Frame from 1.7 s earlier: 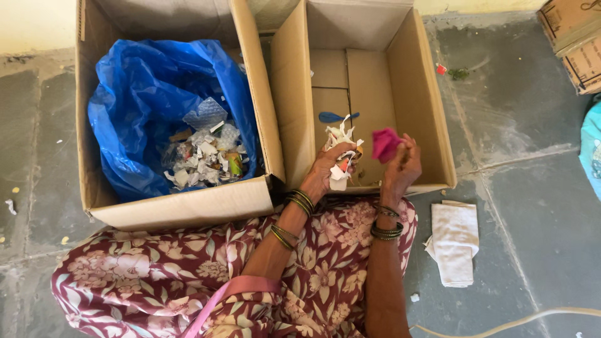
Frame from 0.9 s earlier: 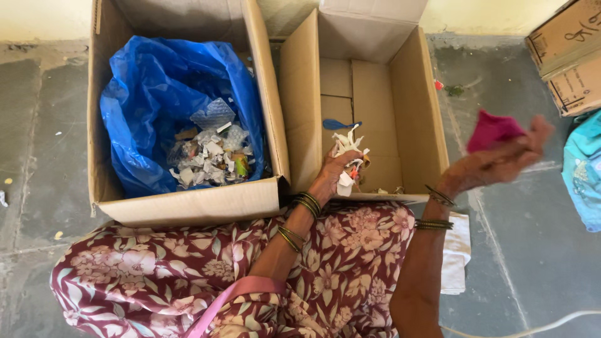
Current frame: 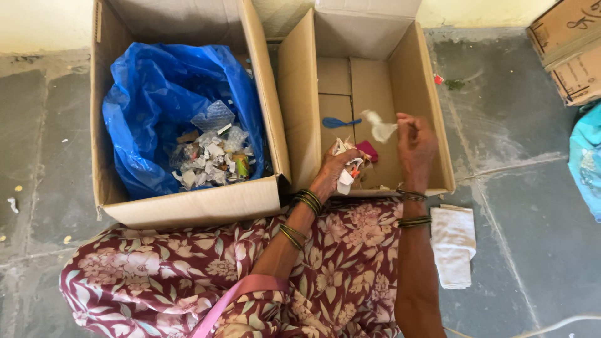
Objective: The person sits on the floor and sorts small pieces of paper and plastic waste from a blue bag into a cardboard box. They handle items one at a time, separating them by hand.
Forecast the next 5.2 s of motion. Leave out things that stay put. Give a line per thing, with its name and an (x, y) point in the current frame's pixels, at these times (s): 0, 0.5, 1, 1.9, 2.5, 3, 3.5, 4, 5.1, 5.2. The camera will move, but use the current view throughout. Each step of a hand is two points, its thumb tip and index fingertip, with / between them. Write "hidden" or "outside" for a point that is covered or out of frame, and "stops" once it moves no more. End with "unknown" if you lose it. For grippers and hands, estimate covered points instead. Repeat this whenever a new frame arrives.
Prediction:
left hand: (360, 153)/(355, 148) (358, 141)/(353, 146) (353, 138)/(349, 147) (353, 139)/(350, 145) (352, 137)/(347, 145) (350, 136)/(349, 140) (350, 134)/(350, 148) (350, 137)/(348, 145) (346, 132)/(352, 149) (345, 133)/(353, 150)
right hand: (401, 123)/(401, 128) (385, 145)/(385, 138) (407, 139)/(406, 136) (391, 144)/(394, 145) (403, 138)/(405, 136) (363, 172)/(358, 161) (391, 146)/(398, 139) (396, 141)/(397, 136) (396, 141)/(395, 136) (402, 141)/(403, 131)

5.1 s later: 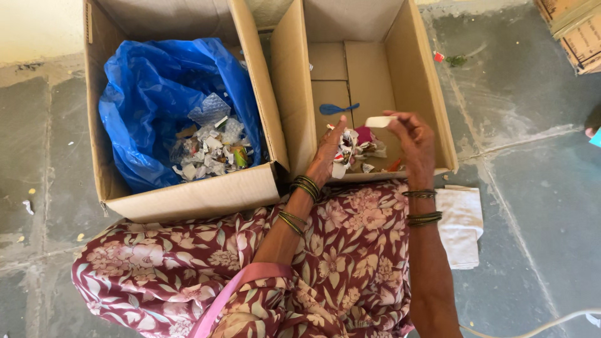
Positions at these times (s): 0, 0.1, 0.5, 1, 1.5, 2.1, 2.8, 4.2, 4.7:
left hand: (343, 118)/(351, 134) (342, 118)/(351, 136) (343, 119)/(352, 133) (345, 119)/(352, 138) (342, 119)/(355, 137) (346, 123)/(355, 133) (355, 130)/(355, 135) (343, 123)/(353, 132) (346, 124)/(358, 132)
right hand: (393, 122)/(392, 117) (400, 121)/(400, 112) (352, 128)/(354, 123) (397, 122)/(395, 117) (376, 115)/(374, 116) (367, 120)/(370, 119) (381, 118)/(378, 112) (391, 130)/(398, 121) (377, 119)/(379, 121)

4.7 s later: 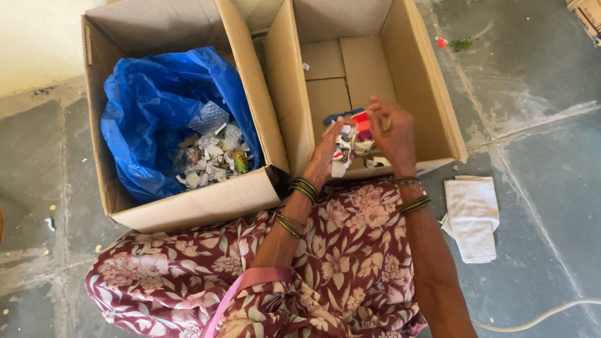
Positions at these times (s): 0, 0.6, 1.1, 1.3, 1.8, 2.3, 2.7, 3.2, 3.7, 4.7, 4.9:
left hand: (340, 118)/(353, 125) (333, 115)/(345, 120) (332, 116)/(343, 122) (332, 115)/(343, 122) (329, 115)/(338, 122) (326, 113)/(337, 122) (326, 114)/(340, 122) (327, 115)/(343, 122) (330, 117)/(343, 124) stops
right hand: (369, 111)/(371, 112) (344, 151)/(353, 147) (347, 130)/(352, 125) (371, 122)/(376, 117) (337, 153)/(339, 145) (342, 163)/(354, 146) (382, 138)/(387, 132) (339, 151)/(337, 144) (339, 145)/(345, 143) (339, 134)/(343, 126) (355, 120)/(356, 111)

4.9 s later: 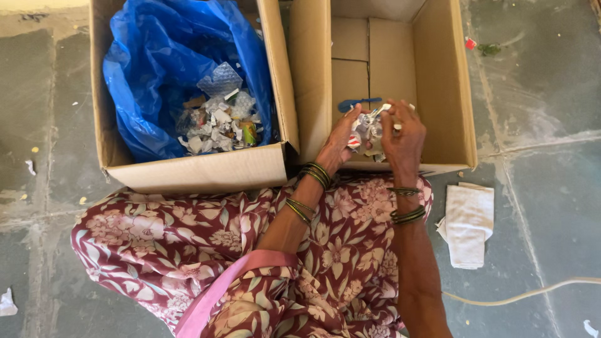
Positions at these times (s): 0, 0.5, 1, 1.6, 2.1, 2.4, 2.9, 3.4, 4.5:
left hand: (357, 105)/(369, 114) (357, 105)/(368, 115) (360, 107)/(373, 115) (360, 107)/(375, 116) (363, 108)/(379, 113) (360, 108)/(376, 113) (356, 106)/(372, 115) (361, 106)/(376, 115) (365, 115)/(374, 122)
right hand: (385, 113)/(387, 103) (426, 113)/(433, 115) (375, 124)/(383, 112) (416, 121)/(414, 115) (410, 119)/(411, 117) (385, 121)/(384, 118) (425, 117)/(428, 115) (426, 122)/(429, 111) (373, 127)/(378, 125)

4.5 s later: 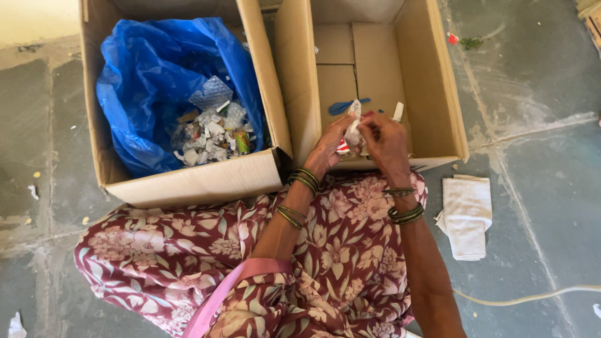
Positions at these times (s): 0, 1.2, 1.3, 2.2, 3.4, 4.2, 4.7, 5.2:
bunch of paper and plastic scraps: (349, 139) (344, 133) (343, 133) (342, 130) stops
long crumpled white paper piece: (354, 119) (344, 115) (344, 114) (341, 117) (345, 122) stops
left hand: (353, 113)/(362, 120) (339, 110)/(356, 113) (337, 109)/(354, 112) stops
right hand: (359, 124)/(363, 122) (382, 124)/(382, 115) (349, 144)/(351, 130) (398, 118)/(408, 123) (387, 129)/(387, 120) (364, 254)/(333, 228) (370, 271)/(337, 247) (360, 301)/(321, 278)

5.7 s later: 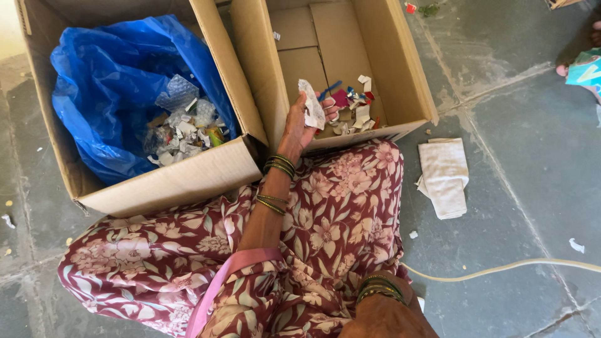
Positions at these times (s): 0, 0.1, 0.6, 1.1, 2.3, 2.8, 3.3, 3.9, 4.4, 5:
long crumpled white paper piece: (312, 105) (312, 106) (315, 108) (316, 107) (321, 104) (320, 105) (319, 105) (318, 104) (325, 94) (369, 106)
white power adapter with cable: (421, 304) (421, 304) (421, 304) (421, 304) hidden (466, 290) (480, 292) (484, 281) stops
right hand: (334, 312)/(288, 304) (333, 326)/(284, 320) outside/(289, 330) (399, 287)/(381, 283) (399, 309)/(408, 292) (454, 299)/(451, 279) (448, 306)/(457, 298) (355, 124)/(353, 110) (338, 94)/(340, 92) (320, 116)/(320, 101)

